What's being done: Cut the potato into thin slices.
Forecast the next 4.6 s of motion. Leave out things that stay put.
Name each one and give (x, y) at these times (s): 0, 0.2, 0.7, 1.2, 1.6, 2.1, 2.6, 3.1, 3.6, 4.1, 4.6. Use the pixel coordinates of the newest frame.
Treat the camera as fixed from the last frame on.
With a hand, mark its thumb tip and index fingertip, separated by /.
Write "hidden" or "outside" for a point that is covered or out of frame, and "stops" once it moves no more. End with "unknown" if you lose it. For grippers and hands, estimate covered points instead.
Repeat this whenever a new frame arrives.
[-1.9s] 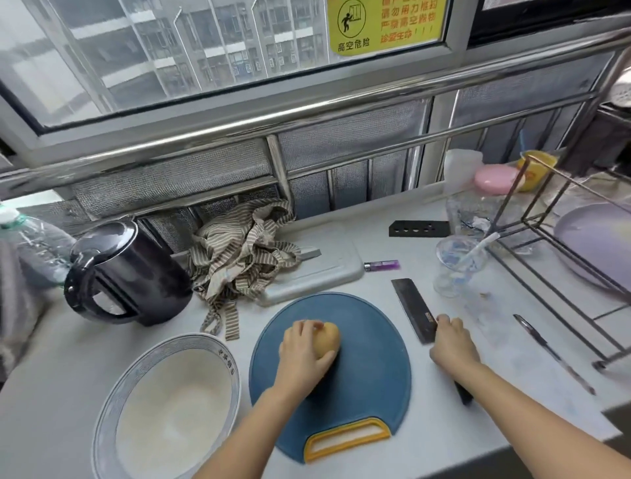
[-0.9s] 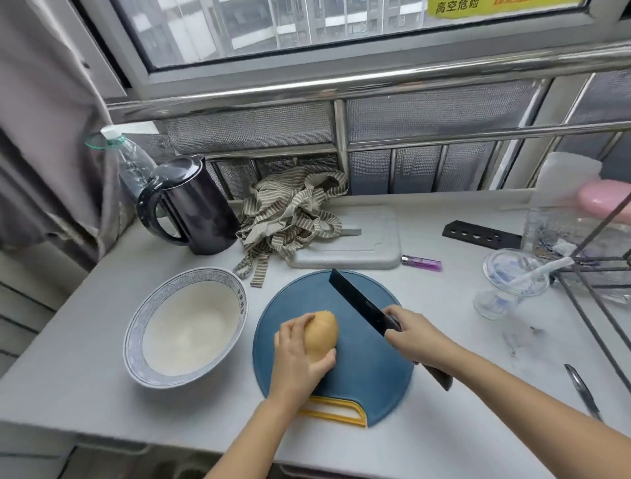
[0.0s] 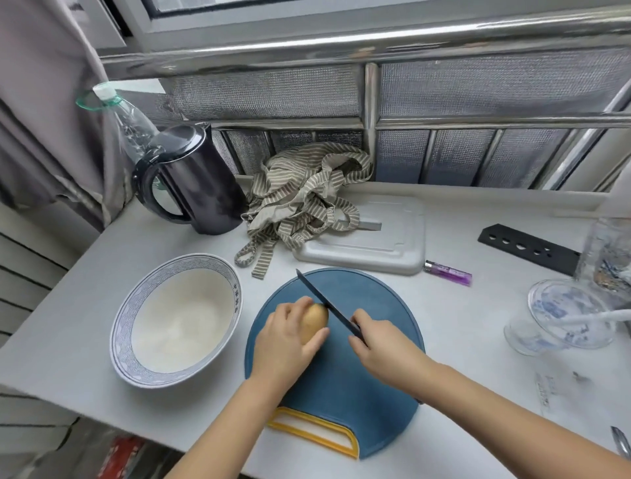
yellow potato: (309, 326) (298, 327) (295, 325) (299, 324) (301, 319) (302, 318) (305, 316) (302, 319) (299, 324) stops
black kitchen knife: (352, 328) (333, 322) (328, 330) (335, 325) (336, 321) (339, 310) (338, 310) (332, 322) (339, 321) (337, 325) (334, 334)
left hand: (328, 329)/(313, 301) (310, 328)/(301, 302) (307, 329)/(298, 305) (313, 327)/(308, 302) (315, 321)/(307, 298) (313, 311)/(309, 289) (316, 313)/(315, 290) (313, 321)/(308, 298) (311, 325)/(304, 300) (311, 325)/(303, 300) (309, 328)/(302, 304)
right hand: (348, 333)/(356, 336) (335, 330)/(343, 337) (329, 341)/(338, 343) (338, 337)/(350, 343) (336, 330)/(348, 340) (339, 312)/(355, 326) (339, 308)/(353, 321) (336, 318)/(350, 334) (343, 324)/(357, 337) (340, 330)/(358, 343) (332, 341)/(348, 354)

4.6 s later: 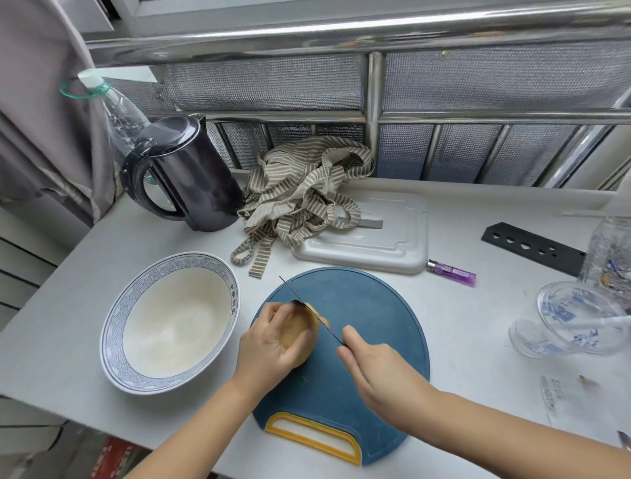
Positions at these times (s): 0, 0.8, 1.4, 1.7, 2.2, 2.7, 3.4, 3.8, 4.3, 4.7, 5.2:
yellow potato: (297, 331) (295, 332) (296, 330) (293, 328) (297, 328) (295, 327) (296, 327) (295, 328) (297, 363) (296, 365) (285, 362)
black kitchen knife: (337, 339) (333, 336) (327, 323) (336, 331) (339, 333) (335, 323) (333, 324) (324, 318) (331, 353) (321, 349) (346, 337)
left hand: (310, 331)/(302, 306) (306, 330)/(299, 304) (307, 328)/(300, 302) (305, 325)/(298, 295) (309, 326)/(302, 296) (307, 321)/(300, 292) (307, 321)/(301, 293) (307, 323)/(301, 295) (312, 361)/(305, 327) (310, 362)/(302, 332) (296, 354)/(288, 331)
right hand: (335, 347)/(353, 361) (332, 345)/(347, 355) (324, 328)/(341, 339) (333, 336)/(353, 349) (336, 337)/(353, 350) (331, 324)/(351, 341) (330, 326)/(349, 341) (321, 320)/(338, 335) (327, 359)/(338, 360) (319, 347)/(334, 363) (352, 334)/(368, 350)

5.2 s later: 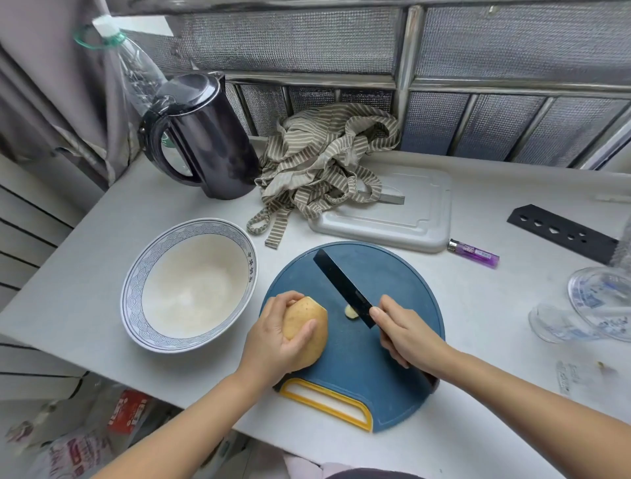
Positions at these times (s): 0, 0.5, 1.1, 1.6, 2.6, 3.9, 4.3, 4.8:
yellow potato: (304, 331) (313, 326) (338, 321) (320, 326) (316, 324) (315, 319) stops
black kitchen knife: (365, 310) (384, 310) (406, 273) (383, 309) (366, 326) (357, 321) (352, 318) (343, 306)
left hand: (315, 323)/(307, 300) (333, 316)/(316, 295) (363, 307)/(348, 269) (339, 325)/(329, 294) (337, 339)/(325, 299) (332, 334)/(320, 294) (332, 333)/(323, 294) (328, 330)/(320, 292)
right hand: (370, 307)/(386, 324) (389, 306)/(406, 321) (407, 289)/(425, 276) (391, 316)/(397, 323) (368, 332)/(381, 337) (355, 329)/(370, 337) (349, 324)/(365, 333) (342, 309)/(354, 318)

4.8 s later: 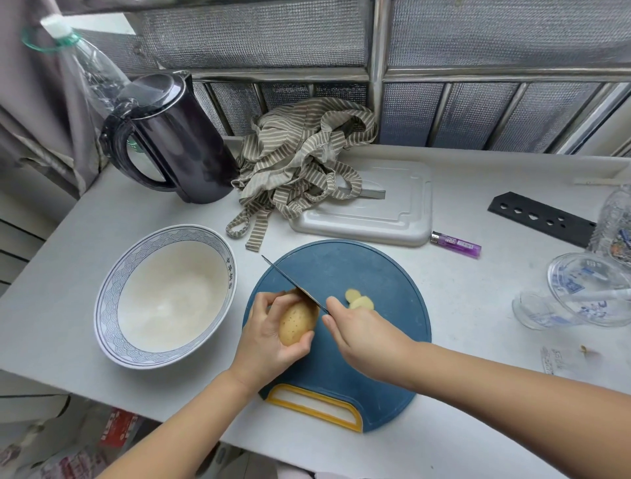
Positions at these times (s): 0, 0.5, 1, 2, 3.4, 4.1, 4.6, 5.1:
black kitchen knife: (324, 309) (346, 330) (328, 311) (336, 321) (341, 328) (346, 338) (346, 335) (337, 319)
right hand: (324, 312)/(337, 321) (345, 339)/(362, 351) (330, 318)/(344, 329) (335, 328)/(351, 338) (346, 336)/(362, 344) (360, 359)/(366, 358) (354, 343)/(368, 356) (342, 323)/(357, 341)

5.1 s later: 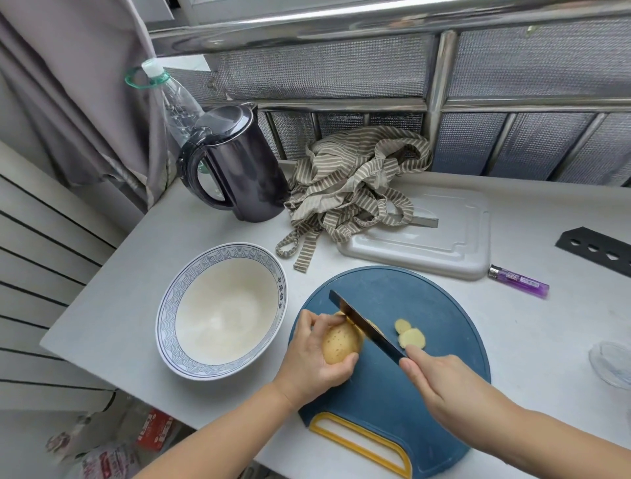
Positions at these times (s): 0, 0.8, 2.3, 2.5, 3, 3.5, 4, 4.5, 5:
yellow potato: (340, 342) (341, 344) (340, 344) (340, 342) (341, 346) (341, 349) (352, 366) stops
black kitchen knife: (392, 353) (366, 330) (394, 366) (388, 359) (373, 347) (428, 347) (408, 371) (406, 383) (402, 380)
round potato slice: hidden hidden hidden hidden (349, 317) (413, 312) stops
left hand: (357, 357)/(346, 318) (355, 356)/(347, 319) (354, 358)/(344, 320) (353, 357)/(344, 320) (353, 360)/(344, 320) (353, 357)/(348, 318) (371, 385)/(359, 336) (373, 388)/(354, 339) (372, 387)/(353, 338)
right hand: (398, 357)/(413, 379) (367, 330)/(379, 348) (391, 378)/(406, 381) (397, 374)/(401, 372) (386, 364)/(383, 362) (432, 360)/(434, 365) (401, 377)/(419, 384) (408, 395)/(424, 402) (410, 394)/(424, 400)

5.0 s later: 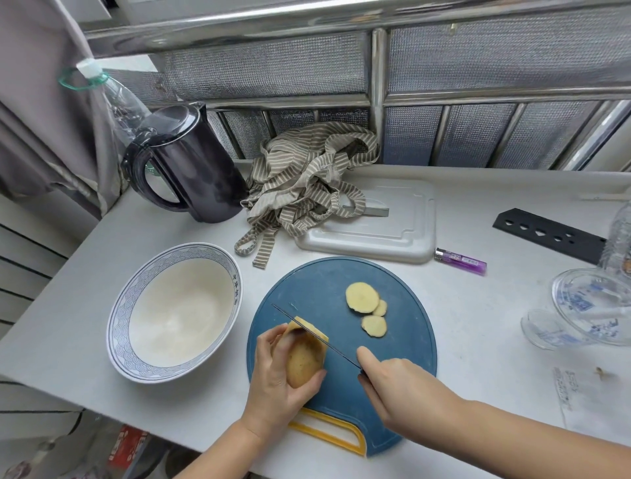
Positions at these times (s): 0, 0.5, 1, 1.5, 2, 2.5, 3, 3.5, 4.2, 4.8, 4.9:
black kitchen knife: (349, 360) (346, 350) (352, 354) (365, 361) (329, 336) (347, 359) (342, 356) (333, 341) (346, 358) (350, 364) (349, 363)
right hand: (356, 373)/(369, 377) (350, 361)/(361, 363) (356, 364)/(366, 367) (366, 371)/(379, 377) (337, 345)/(345, 349) (349, 367)/(359, 374) (345, 365)/(353, 370) (331, 349)/(342, 354) (342, 369)/(363, 373) (351, 376)/(368, 379) (351, 377)/(370, 378)

